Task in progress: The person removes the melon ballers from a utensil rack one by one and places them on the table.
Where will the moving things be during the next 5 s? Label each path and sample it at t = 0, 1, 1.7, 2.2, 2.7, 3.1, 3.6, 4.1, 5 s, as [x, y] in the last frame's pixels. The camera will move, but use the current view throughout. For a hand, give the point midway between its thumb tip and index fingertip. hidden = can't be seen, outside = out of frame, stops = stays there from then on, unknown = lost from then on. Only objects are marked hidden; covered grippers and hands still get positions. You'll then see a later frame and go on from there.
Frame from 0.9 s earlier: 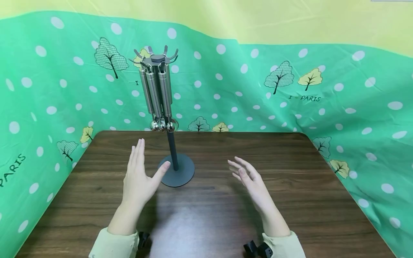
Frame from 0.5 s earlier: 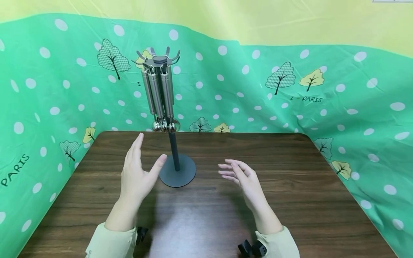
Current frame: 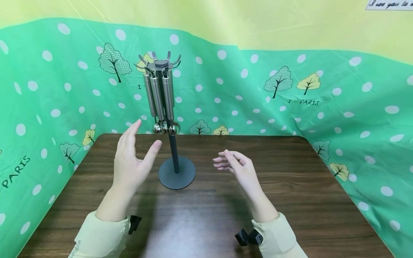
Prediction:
steel melon baller with small oval scoop: [168, 103] [168, 103] [168, 103] [168, 103] [169, 103] [168, 103] [169, 103] [169, 103] [177, 107]
left hand: [155, 131] [149, 84] [151, 55] [153, 51] [157, 53] [158, 57] [157, 58] stops
right hand: [227, 154] [204, 138] [190, 123] [184, 116] [176, 112] [172, 111] [172, 112] [174, 113] [182, 118]

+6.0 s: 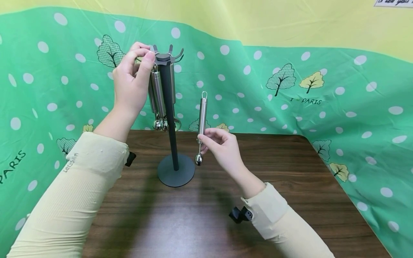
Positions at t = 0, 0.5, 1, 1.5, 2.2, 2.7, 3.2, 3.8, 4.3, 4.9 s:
steel melon baller with small oval scoop: [202, 128] [207, 140] [210, 153] [209, 166] [209, 181] [209, 185] stops
right hand: [206, 136] [212, 147] [214, 158] [214, 170] [214, 182] [214, 187] [213, 187] [212, 188] [213, 186] [214, 184]

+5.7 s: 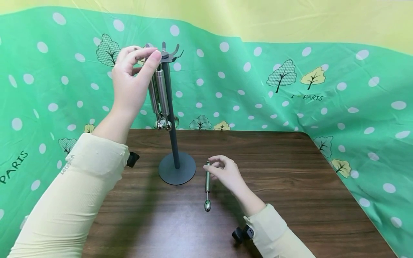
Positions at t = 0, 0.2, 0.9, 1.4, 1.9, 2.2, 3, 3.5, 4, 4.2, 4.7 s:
steel melon baller with oval scoop: [163, 98] [163, 98] [163, 98] [163, 98] [163, 98] [163, 98] [169, 101] [167, 102] [175, 105] [180, 109] [197, 121]
left hand: [163, 51] [166, 50] [174, 51] [169, 47] [152, 43] [152, 45] [153, 48] [153, 49] [156, 50] [158, 52] [161, 54]
right hand: [212, 164] [210, 158] [198, 141] [195, 130] [188, 119] [182, 112] [175, 103] [175, 104] [182, 107] [187, 111] [203, 123]

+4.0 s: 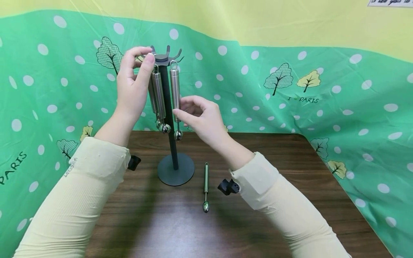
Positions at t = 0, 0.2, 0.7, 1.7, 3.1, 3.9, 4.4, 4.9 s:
steel melon baller with oval scoop: [176, 100] [182, 104] [197, 118] [215, 150] [219, 175] [217, 183] [217, 185] [218, 187]
left hand: [157, 52] [159, 54] [162, 56] [168, 60] [151, 48] [149, 53] stops
right hand: [181, 107] [187, 111] [202, 122] [221, 153] [225, 175] [223, 182] [223, 184] [223, 186]

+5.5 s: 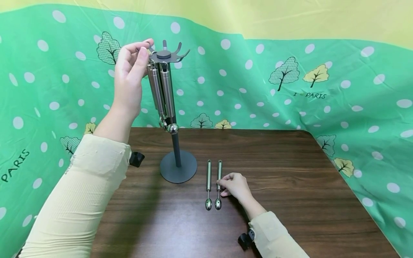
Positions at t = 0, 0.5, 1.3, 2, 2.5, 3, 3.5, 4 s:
steel melon baller with large round scoop: [168, 99] [168, 99] [168, 99] [168, 99] [168, 99] [180, 96] [185, 94] [199, 87]
left hand: [151, 46] [153, 44] [155, 46] [164, 47] [169, 47] [174, 48] [168, 47] [148, 39]
right hand: [225, 183] [226, 182] [222, 155] [205, 129] [190, 107] [182, 101] [186, 100] [198, 97]

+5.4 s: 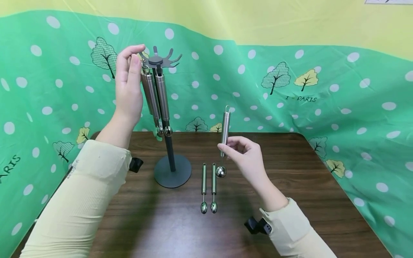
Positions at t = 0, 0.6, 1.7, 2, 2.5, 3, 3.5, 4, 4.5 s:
steel melon baller with large round scoop: [225, 141] [228, 159] [227, 178] [227, 184] [225, 187] stops
left hand: [145, 50] [147, 52] [157, 56] [158, 57] [158, 57] [158, 58] [158, 58] [159, 56] [157, 53]
right hand: [229, 145] [233, 161] [233, 178] [232, 183] [230, 187] [230, 186] [230, 184] [230, 183] [235, 176]

